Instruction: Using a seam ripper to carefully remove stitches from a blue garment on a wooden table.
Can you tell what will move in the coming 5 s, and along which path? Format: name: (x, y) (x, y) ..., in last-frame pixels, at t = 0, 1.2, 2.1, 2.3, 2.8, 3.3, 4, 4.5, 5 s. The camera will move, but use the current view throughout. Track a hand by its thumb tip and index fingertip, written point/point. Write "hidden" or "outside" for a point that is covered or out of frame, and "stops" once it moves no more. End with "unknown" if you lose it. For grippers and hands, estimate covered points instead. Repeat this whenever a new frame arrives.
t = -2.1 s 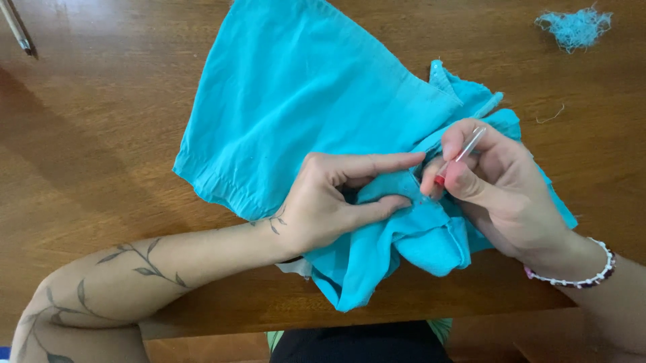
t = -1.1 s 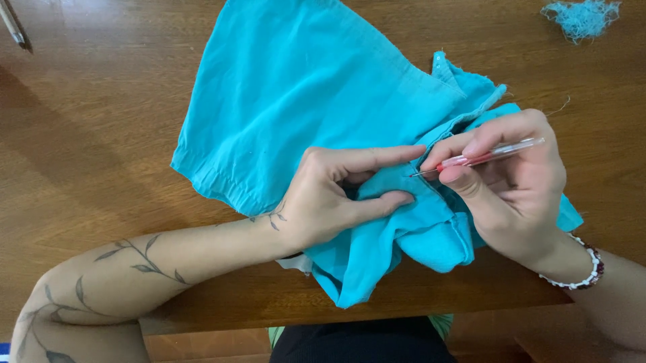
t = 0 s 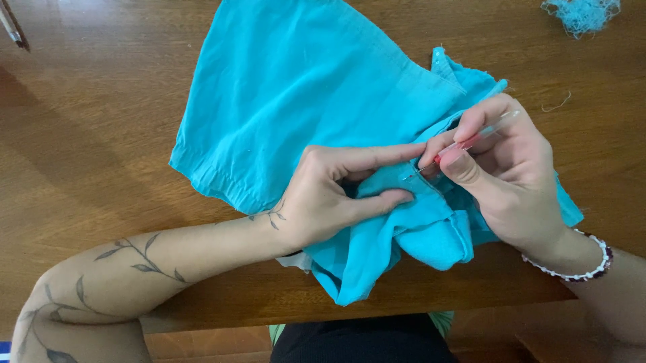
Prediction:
red and clear seam ripper: (463, 144) (477, 146) (477, 157) (475, 155) (481, 151) (475, 153) (453, 152) (473, 149) (472, 152)
left hand: (408, 203)/(420, 147) (404, 191)/(420, 145) stops
right hand: (447, 155)/(459, 139) (457, 156)/(475, 136) (447, 169)/(469, 148) (450, 165)/(470, 147) (452, 163)/(476, 143) (449, 165)/(470, 145) (450, 159)/(441, 148) (445, 164)/(468, 141) (441, 166)/(465, 145)

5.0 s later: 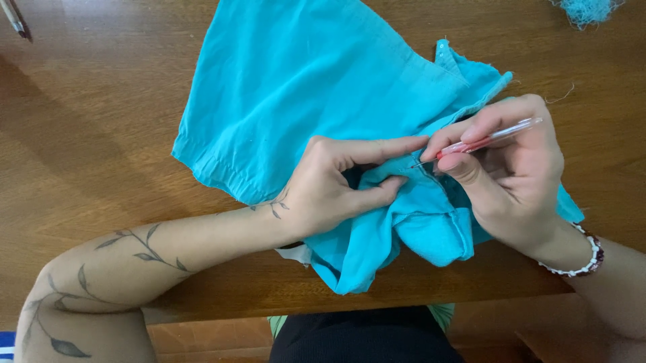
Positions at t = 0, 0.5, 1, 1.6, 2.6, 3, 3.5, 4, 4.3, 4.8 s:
red and clear seam ripper: (475, 143) (466, 136) (454, 141) (466, 134) (461, 134) (458, 135) (464, 131) (469, 142) (466, 144) (457, 138)
right hand: (444, 157)/(469, 136) (442, 150)/(462, 130) (439, 154)/(449, 139) (445, 147)/(463, 127) (437, 150)/(457, 128) (436, 148)/(453, 132) (444, 143)/(458, 127) (436, 157)/(461, 136) (434, 158)/(458, 137) (435, 155)/(452, 133)

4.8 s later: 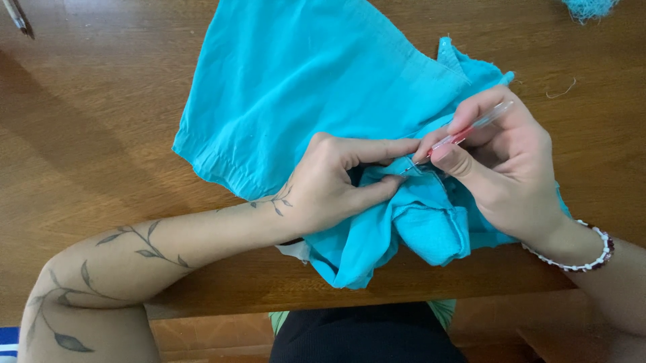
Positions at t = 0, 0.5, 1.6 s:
red and clear seam ripper: (459, 136) (445, 134) (512, 103)
right hand: (436, 152)/(454, 131) (436, 139)/(442, 131) (499, 105)/(502, 96)

